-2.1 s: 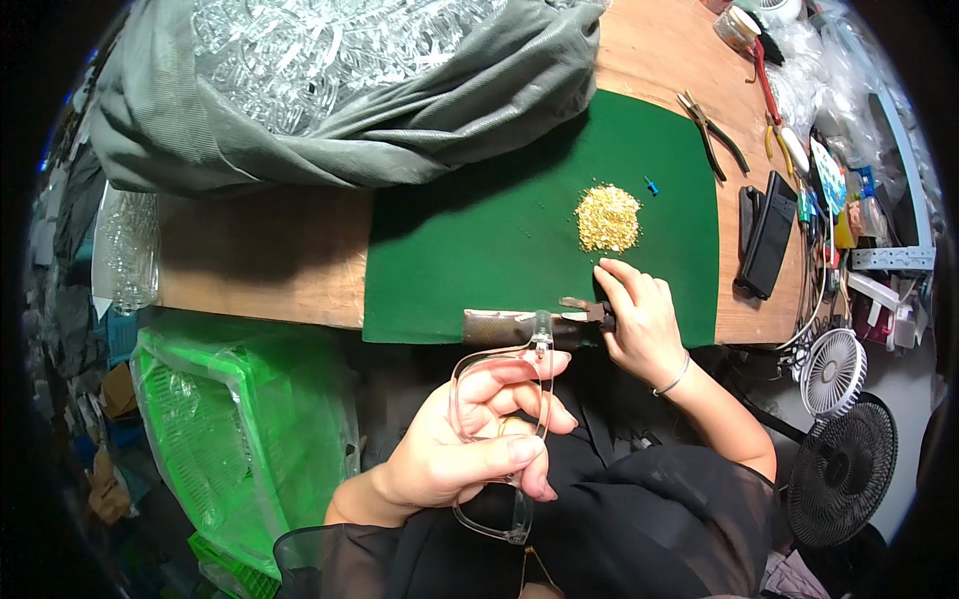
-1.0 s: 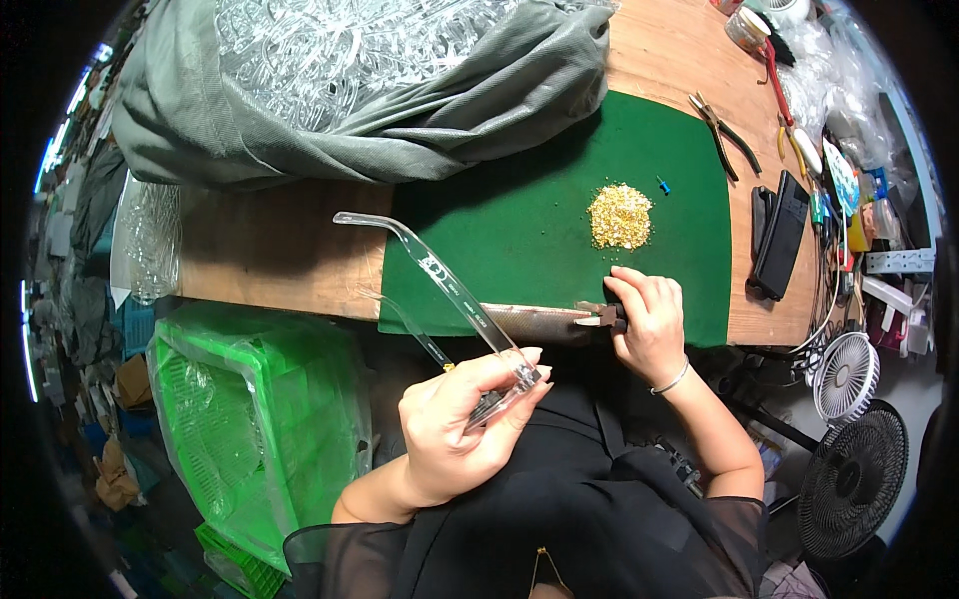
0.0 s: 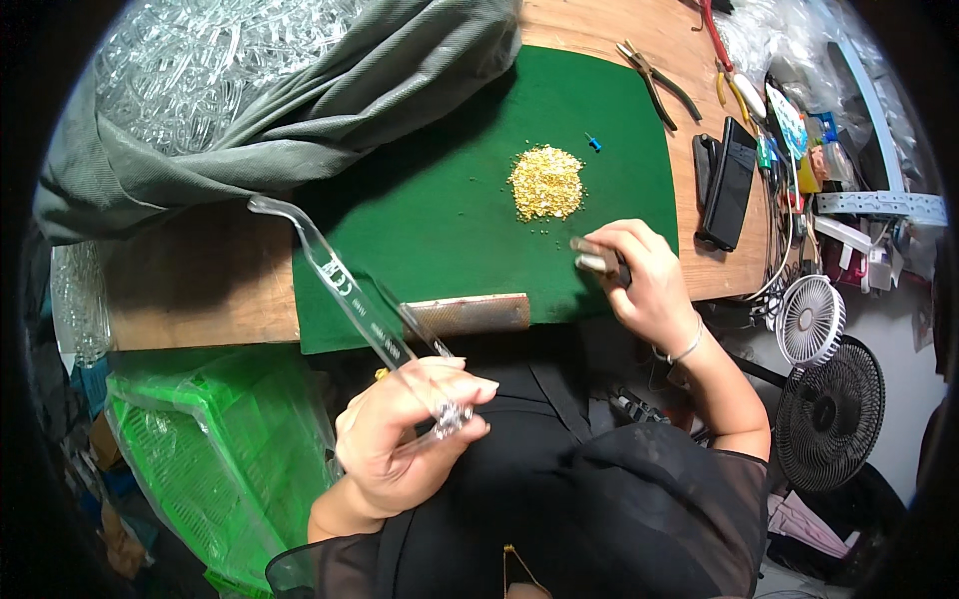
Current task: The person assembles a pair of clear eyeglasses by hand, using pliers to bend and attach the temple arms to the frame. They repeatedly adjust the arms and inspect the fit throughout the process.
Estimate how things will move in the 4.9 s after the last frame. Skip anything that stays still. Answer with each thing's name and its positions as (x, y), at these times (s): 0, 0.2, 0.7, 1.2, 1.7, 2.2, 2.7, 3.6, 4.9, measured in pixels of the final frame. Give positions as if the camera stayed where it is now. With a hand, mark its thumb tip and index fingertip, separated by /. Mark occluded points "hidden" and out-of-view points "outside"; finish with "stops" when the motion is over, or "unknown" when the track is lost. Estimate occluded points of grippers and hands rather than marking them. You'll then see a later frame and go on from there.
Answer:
clear eyeglass frame: (402, 356) (398, 352) (446, 341) (466, 365) (471, 362) (472, 362) (475, 369) (486, 370) (457, 358)
pliers with white padded jaw: (611, 265) (585, 251) (599, 245) (629, 399) (634, 395) (636, 393) (591, 382) (570, 408) (575, 288)
left hand: (494, 423)/(457, 388) (498, 470)/(450, 378) (525, 408)/(491, 330) (542, 420)/(523, 348) (547, 419)/(532, 352) (549, 426)/(538, 358) (531, 441)/(539, 385) (526, 434)/(556, 406) (511, 432)/(509, 353)
right hand: (603, 275)/(593, 238) (582, 259)/(579, 243) (569, 270)/(576, 257) (544, 410)/(552, 390) (552, 410)/(555, 393) (558, 413)/(559, 395) (573, 378)/(573, 358) (568, 384)/(574, 371) (575, 307)/(558, 265)

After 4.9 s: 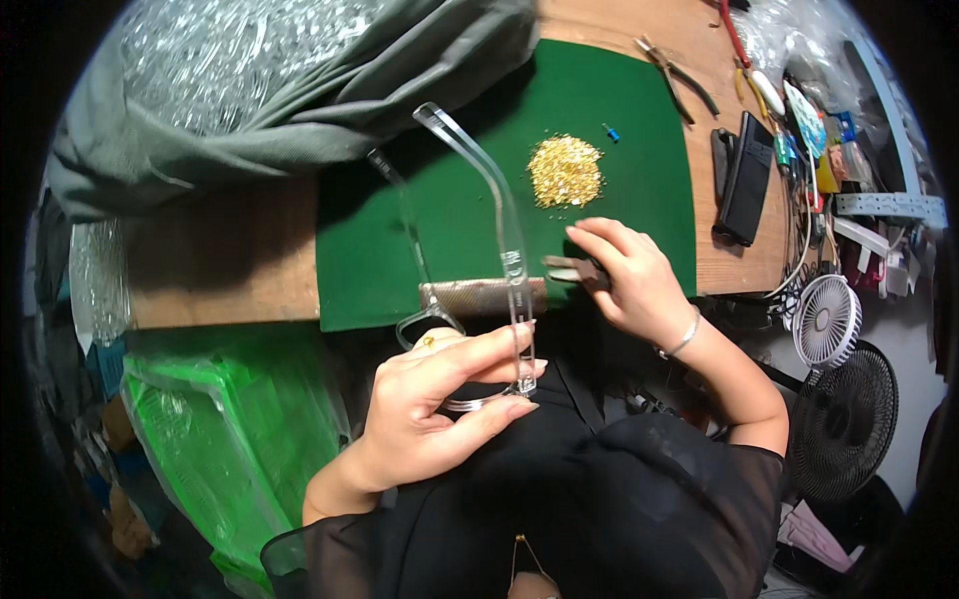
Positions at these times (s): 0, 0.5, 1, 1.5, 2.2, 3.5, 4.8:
clear eyeglass frame: (470, 332) (463, 310) (475, 327) (489, 338) (490, 333) (492, 341) (492, 343)
pliers with white padded jaw: (590, 274) (590, 238) (651, 309) (649, 397) (646, 380) (647, 396) (646, 389)
left hand: (521, 409)/(522, 328) (523, 406)/(510, 317) (549, 392)/(529, 307) (557, 405)/(547, 316) (555, 402)/(555, 324) (558, 414)/(553, 331) (561, 416)/(554, 332)
right hand: (590, 293)/(574, 251) (583, 246)/(582, 229) (577, 312)/(587, 295) (566, 390)/(569, 371) (561, 386)/(567, 363) (561, 392)/(564, 371) (562, 398)/(567, 372)

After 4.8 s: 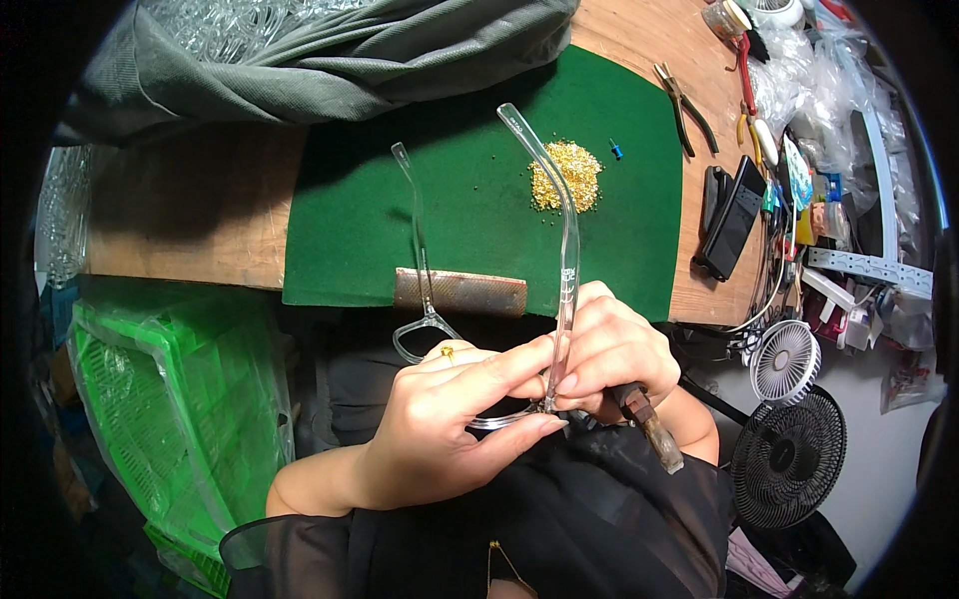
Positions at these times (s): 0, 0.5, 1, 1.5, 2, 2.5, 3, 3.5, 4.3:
pliers with white padded jaw: (638, 407) (632, 416) (631, 410) (624, 430) (640, 408) (624, 425) (640, 414) (629, 394) (569, 398)
left hand: (542, 426)/(553, 339) (542, 424)/(552, 336) (538, 424)/(551, 339) (535, 421)/(548, 340) (539, 425)/(551, 340) (539, 426)/(552, 346) (540, 429)/(552, 345) (528, 439)/(544, 358) (518, 441)/(548, 389)
right hand: (550, 408)/(562, 382) (544, 406)/(557, 383) (543, 406)/(557, 383) (549, 403)/(554, 383) (550, 416)/(558, 387) (551, 409)/(555, 390) (551, 415)/(557, 389) (570, 378)/(584, 352) (566, 379)/(562, 358)

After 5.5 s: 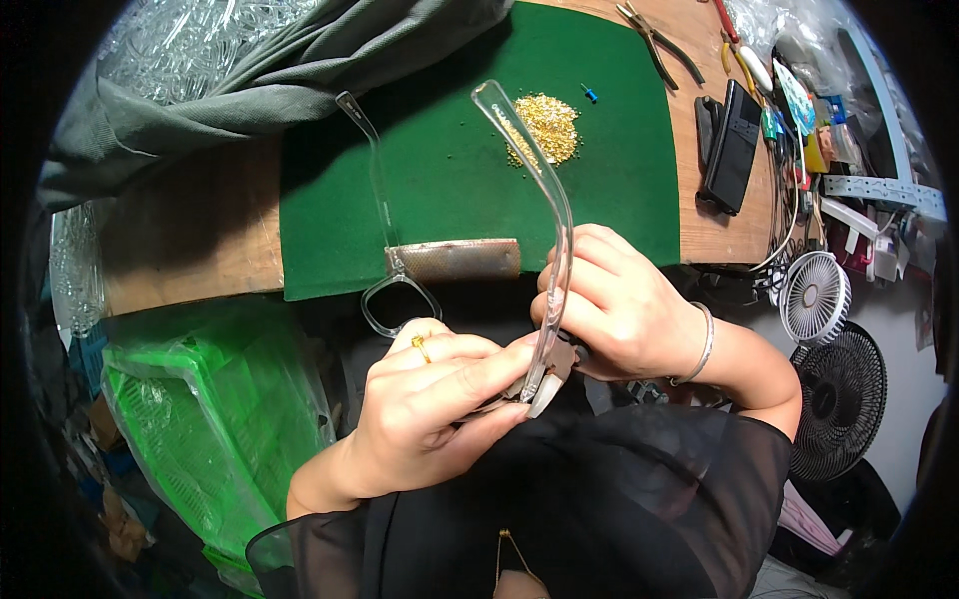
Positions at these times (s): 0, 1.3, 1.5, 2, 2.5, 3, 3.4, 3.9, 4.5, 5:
clear eyeglass frame: (468, 317) (227, 334) (201, 281) (202, 250) stops
clear eyeglass frame: hidden hidden hidden hidden outside (322, 204) (380, 269) (424, 273) (452, 281) (441, 278)
pliers with white padded jaw: (562, 359) (627, 236) (616, 209) (605, 198) (632, 192) (575, 234) (574, 201) (622, 259) (633, 357) (635, 338)
left hand: (515, 402)/(541, 339) (301, 358)/(287, 324) (252, 274)/(242, 261) outside outside/(207, 9) (312, 396)/(310, 239) (475, 375)/(425, 249) (527, 369)/(479, 239) (550, 390)/(529, 269) (539, 393)/(514, 259)
right hand: (561, 327)/(557, 310) (593, 248)/(597, 233) (586, 226)/(593, 222) (572, 215)/(583, 214) (592, 203)/(596, 212) (587, 238)/(577, 197) (561, 206)/(572, 194) (570, 271)/(565, 253) (539, 337)/(546, 320) (532, 348)/(546, 322)

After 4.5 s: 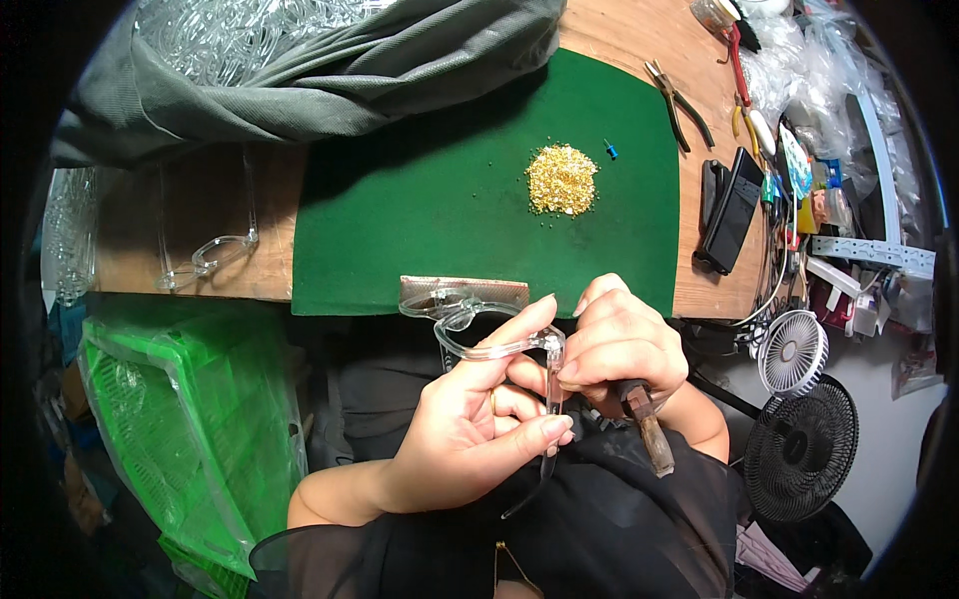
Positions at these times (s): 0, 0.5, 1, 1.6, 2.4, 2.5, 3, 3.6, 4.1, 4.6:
clear eyeglass frame: (479, 322) (466, 317) (482, 323) (471, 318) (463, 309) (458, 314) (460, 327) (424, 302) (429, 295) (457, 309)
pliers with white padded jaw: (638, 406) (642, 390) (645, 392) (573, 385) (567, 397) (568, 387) (547, 285) (578, 269) (558, 239) (632, 364)
left hand: (561, 430)/(550, 318) (545, 431)/(537, 307) (548, 442)/(538, 312) (528, 447)/(535, 335) (516, 430)/(548, 355) (519, 433)/(539, 344) (506, 431)/(496, 299) (497, 420)/(460, 286) (519, 415)/(480, 283) (544, 422)/(527, 299)
right hand: (555, 382)/(565, 368) (547, 391)/(565, 369) (556, 401)/(571, 374) (563, 386)/(562, 359) (565, 389)/(574, 368) (564, 385)/(571, 358) (559, 298)/(552, 245) (586, 280)/(578, 230) (556, 254)/(560, 234) (549, 378)/(564, 357)

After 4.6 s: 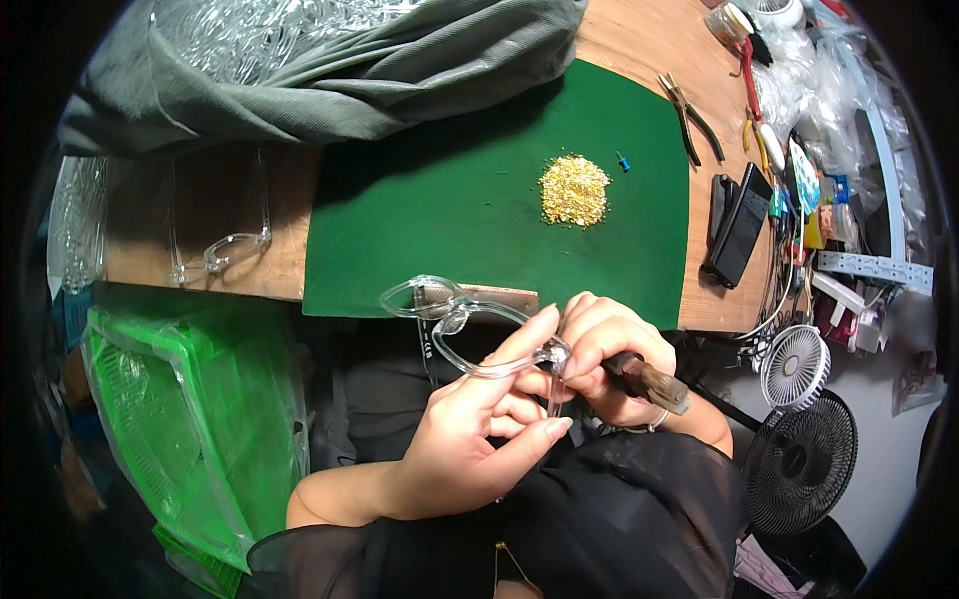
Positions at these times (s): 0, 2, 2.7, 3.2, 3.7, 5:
clear eyeglass frame: (468, 317) (480, 323) (476, 316) (485, 310) (474, 322) (498, 367)
pliers with white padded jaw: (637, 376) (576, 389) (568, 411) (566, 414) (561, 399) (594, 322)
left hand: (549, 430)/(536, 310) (531, 449)/(545, 359) (524, 441)/(569, 385) (525, 436)/(569, 384) (520, 437)/(545, 361) (509, 438)/(530, 333)
right hand: (556, 387)/(571, 367) (564, 389)/(568, 367) (564, 395)/(575, 379) (557, 393)/(577, 384) (564, 391)/(568, 367) (570, 332)/(578, 313)

